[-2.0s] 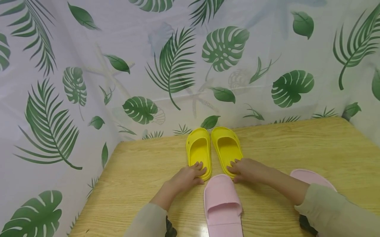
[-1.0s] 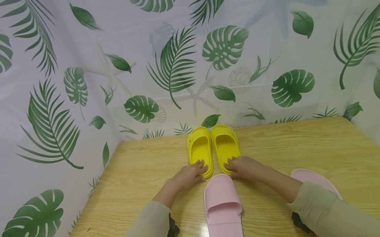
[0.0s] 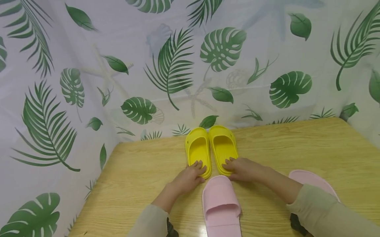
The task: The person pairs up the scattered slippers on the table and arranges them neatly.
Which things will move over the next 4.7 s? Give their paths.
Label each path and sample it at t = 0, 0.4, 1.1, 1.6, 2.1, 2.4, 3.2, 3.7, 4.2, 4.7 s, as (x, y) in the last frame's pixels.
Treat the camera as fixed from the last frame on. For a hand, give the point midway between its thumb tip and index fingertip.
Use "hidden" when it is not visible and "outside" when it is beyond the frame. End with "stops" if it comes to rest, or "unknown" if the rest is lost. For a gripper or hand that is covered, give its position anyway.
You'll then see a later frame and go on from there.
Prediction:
right hand: (228, 168) (228, 167) (229, 164) (232, 166) (236, 167) (240, 169) (259, 171) (271, 170) (278, 172) (284, 177)

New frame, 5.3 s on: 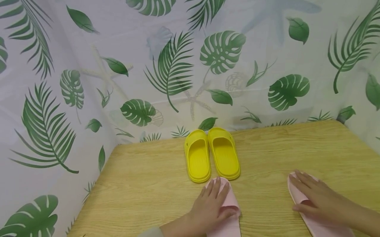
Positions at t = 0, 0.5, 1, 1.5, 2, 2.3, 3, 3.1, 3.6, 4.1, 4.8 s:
pink slipper: (222, 212) (223, 212) (223, 212) (224, 213) (224, 213) (225, 213) (227, 213) (228, 213) (230, 214) (232, 214) (235, 213)
left hand: (234, 190) (233, 188) (232, 189) (234, 190) (236, 194) (237, 195) (240, 195) (241, 195) (243, 195) (245, 195) (247, 194)

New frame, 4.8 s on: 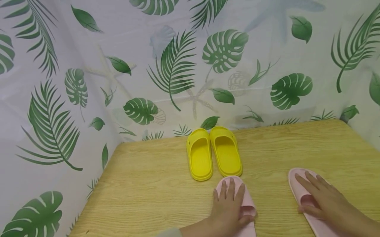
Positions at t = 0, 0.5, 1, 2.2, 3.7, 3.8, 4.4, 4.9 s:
pink slipper: (236, 211) (239, 211) (241, 211) (246, 211) (254, 209) (254, 209) (258, 208) (260, 207)
left hand: (249, 193) (251, 193) (253, 193) (258, 193) (266, 190) (266, 190) (269, 189) (271, 187)
right hand: (293, 184) (293, 183) (292, 182) (292, 180) (292, 178) stops

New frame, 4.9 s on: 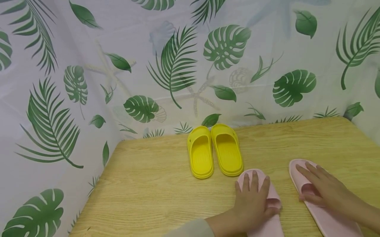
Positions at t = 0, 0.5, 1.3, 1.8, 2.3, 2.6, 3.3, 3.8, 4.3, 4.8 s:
pink slipper: (261, 206) (263, 205) (266, 204) (268, 202) (270, 201) (270, 199) (272, 197) (273, 195) stops
left hand: (273, 186) (274, 185) (277, 183) (279, 181) (279, 179) (280, 178) (281, 176) (281, 174) stops
right hand: (294, 174) (294, 174) (293, 173) (293, 172) (292, 171) (291, 170) stops

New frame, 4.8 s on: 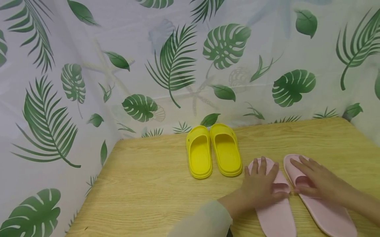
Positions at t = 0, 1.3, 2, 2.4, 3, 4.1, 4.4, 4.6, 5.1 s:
left hand: (281, 172) (290, 204) (288, 220) (289, 223) (286, 223) (285, 225) (285, 224) (286, 223) (285, 219)
right hand: (290, 168) (301, 192) (313, 214) (314, 217) (317, 223) (317, 224) (316, 223) (316, 223) (315, 219)

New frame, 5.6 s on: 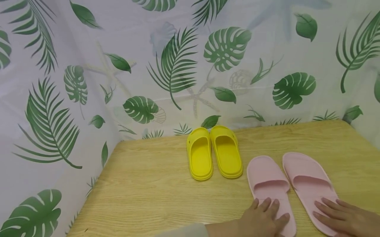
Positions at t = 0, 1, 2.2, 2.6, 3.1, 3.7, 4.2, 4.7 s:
pink slipper: (271, 192) (271, 188) (270, 184) (270, 183) (270, 182) (269, 181) stops
pink slipper: (313, 191) (311, 187) (308, 184) (307, 183) (306, 181) (305, 180) (303, 178) (303, 176)
left hand: (285, 218) (285, 213) (284, 209) (284, 208) (284, 206) (283, 204) stops
right hand: (316, 219) (313, 212) (309, 210) (309, 207) (308, 205) (306, 202) stops

